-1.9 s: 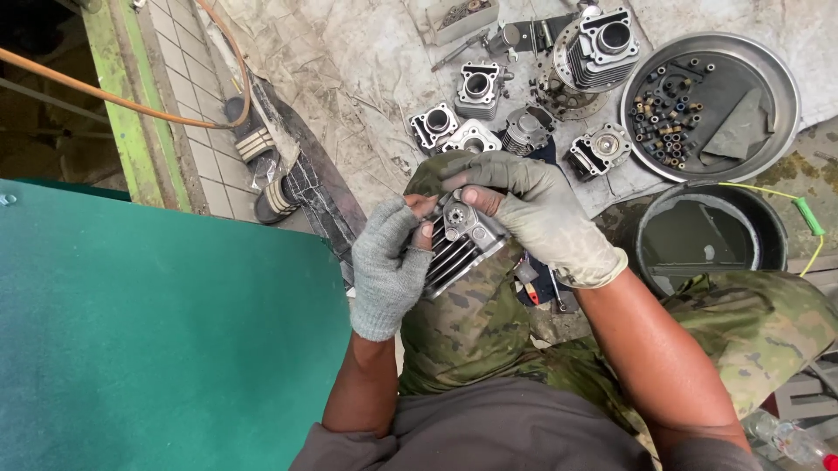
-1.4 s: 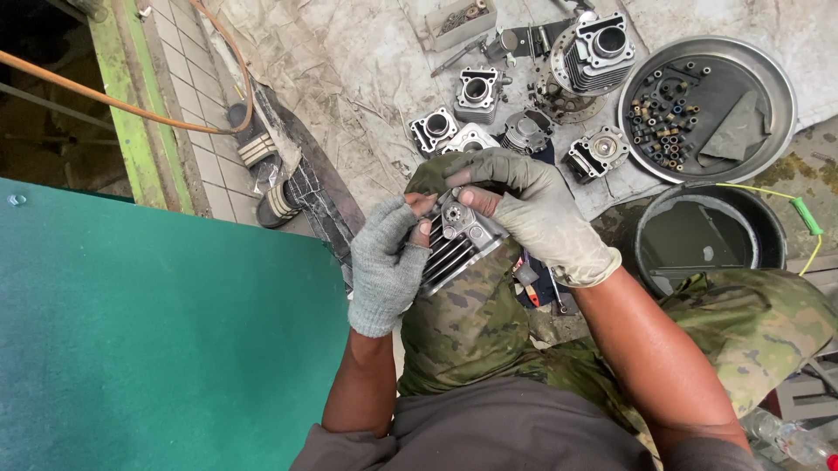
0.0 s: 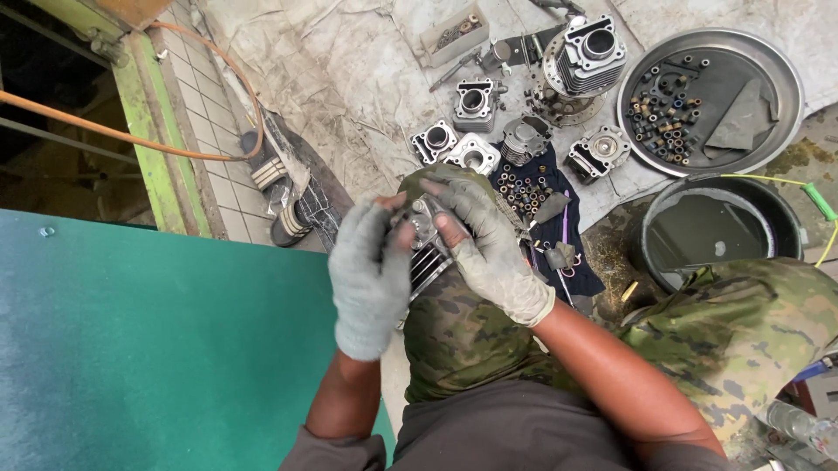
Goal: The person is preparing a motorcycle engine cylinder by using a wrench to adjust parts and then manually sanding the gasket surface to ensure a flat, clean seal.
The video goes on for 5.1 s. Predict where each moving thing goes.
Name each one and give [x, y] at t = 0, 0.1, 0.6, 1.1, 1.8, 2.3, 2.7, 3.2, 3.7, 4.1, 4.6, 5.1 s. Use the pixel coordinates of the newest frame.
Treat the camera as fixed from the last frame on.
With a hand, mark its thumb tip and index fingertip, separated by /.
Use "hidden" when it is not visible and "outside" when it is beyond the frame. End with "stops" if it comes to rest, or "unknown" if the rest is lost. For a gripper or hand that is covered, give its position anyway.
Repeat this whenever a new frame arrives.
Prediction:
finned aluminium engine cylinder: [424, 249] [419, 242] [444, 251] [454, 250] [463, 250] stops
left hand: [414, 224]/[407, 199] [458, 254]/[405, 205] [466, 267]/[439, 224] [479, 275]/[422, 177] [487, 279]/[443, 179] [485, 278]/[445, 179] [490, 278]/[449, 180] [491, 279]/[452, 179] [490, 280]/[451, 180] [490, 281]/[449, 181] [490, 273]/[454, 187] [475, 262]/[470, 219]
right hand: [436, 216]/[422, 181] [438, 219]/[417, 189] [442, 224]/[429, 213] [458, 226]/[454, 216] [474, 226]/[472, 208] [479, 224]/[468, 216] [479, 227]/[472, 215] [487, 230]/[479, 207] [479, 235]/[481, 216] [482, 229]/[486, 208] [483, 224]/[475, 212] [509, 202]/[506, 181]

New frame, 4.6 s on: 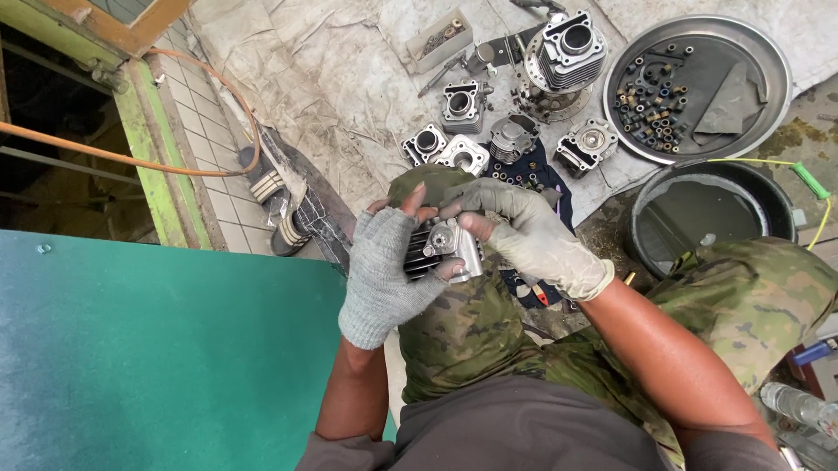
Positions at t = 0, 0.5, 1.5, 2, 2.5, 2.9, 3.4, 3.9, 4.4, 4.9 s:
finned aluminium engine cylinder: [440, 249] [440, 246] [386, 255] [384, 255] [392, 249] [408, 253] [503, 285] [576, 222] [626, 227] [622, 252]
double-ended ring wrench: [571, 304] [571, 304] hidden hidden hidden [555, 242] [579, 178] [651, 227] [737, 320] [726, 298]
left hand: [466, 268]/[423, 186] [450, 258]/[442, 216] [369, 270]/[353, 243] [355, 267]/[346, 247] [372, 263]/[356, 240] [389, 259]/[374, 229] [506, 296]/[512, 260] [573, 225]/[588, 195] [633, 232]/[652, 205] [632, 266]/[648, 235]
right hand: [454, 220]/[446, 209] [478, 198]/[475, 178] [566, 283]/[567, 283] [552, 289]/[572, 285] [556, 288]/[562, 285] [574, 260]/[571, 256] [602, 200]/[594, 199] [663, 236]/[656, 228] [737, 312]/[745, 296] [737, 296]/[737, 278]

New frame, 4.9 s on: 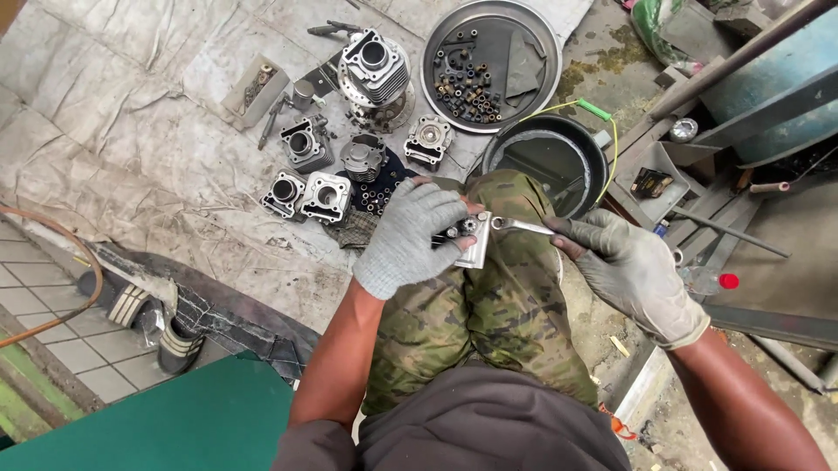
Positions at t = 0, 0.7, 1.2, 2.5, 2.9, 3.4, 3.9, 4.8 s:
finned aluminium engine cylinder: [463, 238] [463, 235] [463, 228] [443, 227] [442, 225] [439, 227] [452, 242] [460, 241]
double-ended ring wrench: [563, 234] [560, 214] [557, 208] [573, 178] [558, 197] [554, 262] [565, 280] [568, 228]
left hand: [477, 246]/[475, 216] [476, 241]/[478, 210] [476, 237]/[480, 206] [448, 230]/[452, 203] [451, 231]/[456, 204] [445, 229]/[447, 204] [459, 248]/[462, 221] [467, 242]/[472, 215]
right hand: [558, 237]/[552, 221] [544, 222]/[528, 201] [530, 208]/[523, 204] [573, 173]/[564, 160] [552, 188]/[551, 187] [568, 277]/[554, 267] [566, 285]/[562, 276] [571, 242]/[558, 206]

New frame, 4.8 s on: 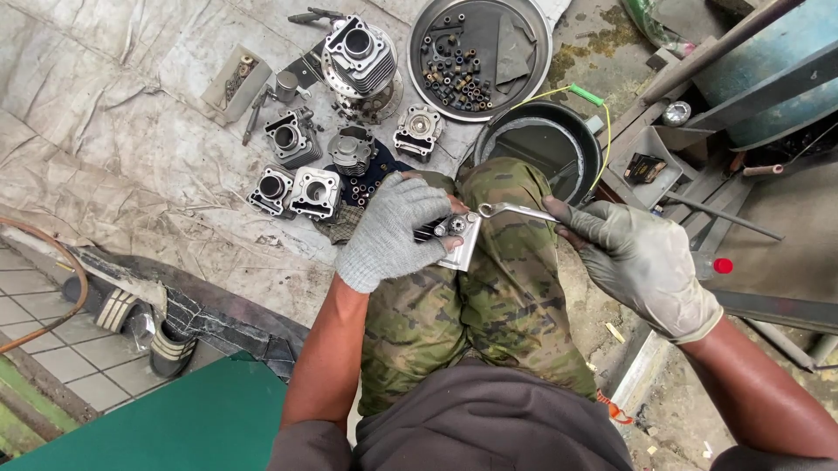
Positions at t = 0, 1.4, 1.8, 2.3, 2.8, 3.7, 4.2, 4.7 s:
double-ended ring wrench: [563, 221] [563, 222] [553, 220] [552, 226] [512, 247] [571, 240] [585, 219] [576, 228]
left hand: [460, 239]/[464, 211] [464, 241]/[463, 212] [464, 240]/[465, 208] [460, 242]/[460, 216] [448, 237]/[450, 206] [464, 247]/[463, 222] [470, 253]/[472, 224] [465, 243]/[471, 207]
right hand: [566, 236]/[552, 199] [556, 228]/[545, 208] [540, 221]/[522, 206] [535, 231]/[518, 219] [508, 257]/[505, 237] [533, 234]/[532, 225] [512, 222]/[510, 216] [507, 213]/[503, 212]

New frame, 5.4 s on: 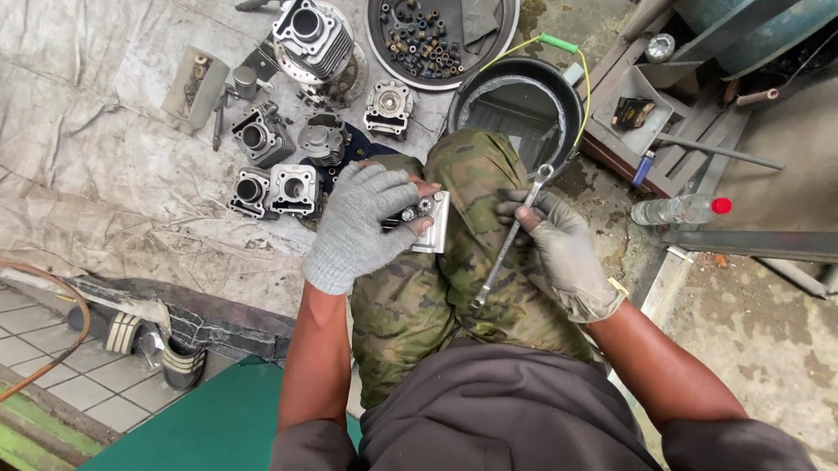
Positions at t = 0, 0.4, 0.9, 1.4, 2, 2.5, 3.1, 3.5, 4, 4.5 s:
finned aluminium engine cylinder: [422, 220] [421, 220] [423, 226] [424, 225] [422, 222] [406, 219] [371, 240] [360, 237] [365, 242] [374, 265]
double-ended ring wrench: [512, 235] [496, 252] [507, 263] [528, 207] [531, 189] [486, 228] [507, 229] [485, 213] [486, 228] [498, 250]
left hand: [435, 223]/[432, 194] [434, 225]/[433, 196] [434, 228]/[433, 203] [434, 230]/[431, 197] [432, 231]/[429, 189] [418, 225]/[413, 186] [382, 244]/[376, 219] [371, 242]/[368, 217] [376, 243]/[374, 214] [386, 273]/[379, 255]
right hand: [517, 210]/[512, 194] [506, 234]/[514, 199] [512, 266]/[506, 252] [512, 205]/[505, 189] [503, 199]/[486, 186] [470, 222]/[464, 199] [475, 221]/[476, 211] [440, 215]/[445, 202] [414, 237]/[432, 224] [421, 250]/[433, 245]

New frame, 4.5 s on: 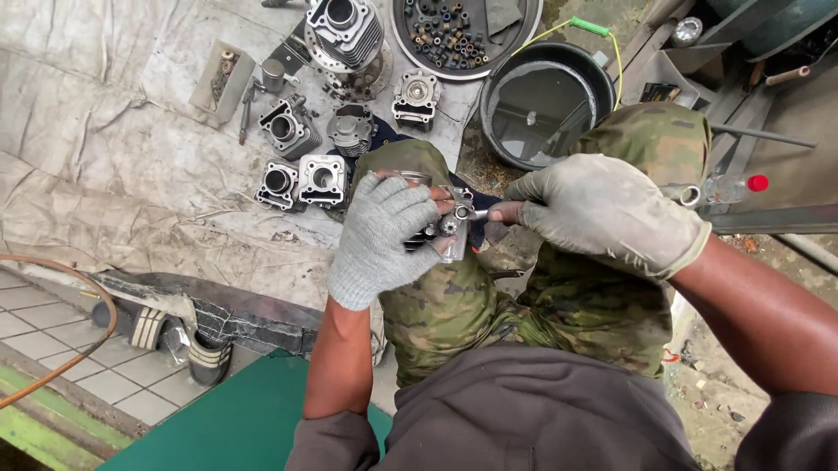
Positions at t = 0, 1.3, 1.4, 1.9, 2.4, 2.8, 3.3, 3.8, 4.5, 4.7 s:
finned aluminium engine cylinder: [443, 226] [438, 217] [438, 218] [436, 214] [438, 205] [425, 199] [438, 209] stops
double-ended ring wrench: [574, 205] [563, 209] [569, 197] [562, 170] [553, 191] [486, 222] [557, 178] [564, 170] stops
left hand: [454, 234]/[450, 215] [445, 224]/[445, 197] [449, 223]/[447, 192] [448, 222]/[446, 189] [447, 211]/[448, 183] [438, 207]/[436, 176] [449, 217]/[448, 190] [448, 215]/[446, 184] stops
right hand: [494, 207]/[499, 206] [511, 202]/[511, 189] [491, 198]/[492, 190] [475, 189]/[473, 187] [469, 181]/[469, 184] [459, 200]/[445, 199] [474, 185]/[472, 174] [479, 181]/[472, 173] [481, 169]/[476, 162] [482, 164]/[480, 156]

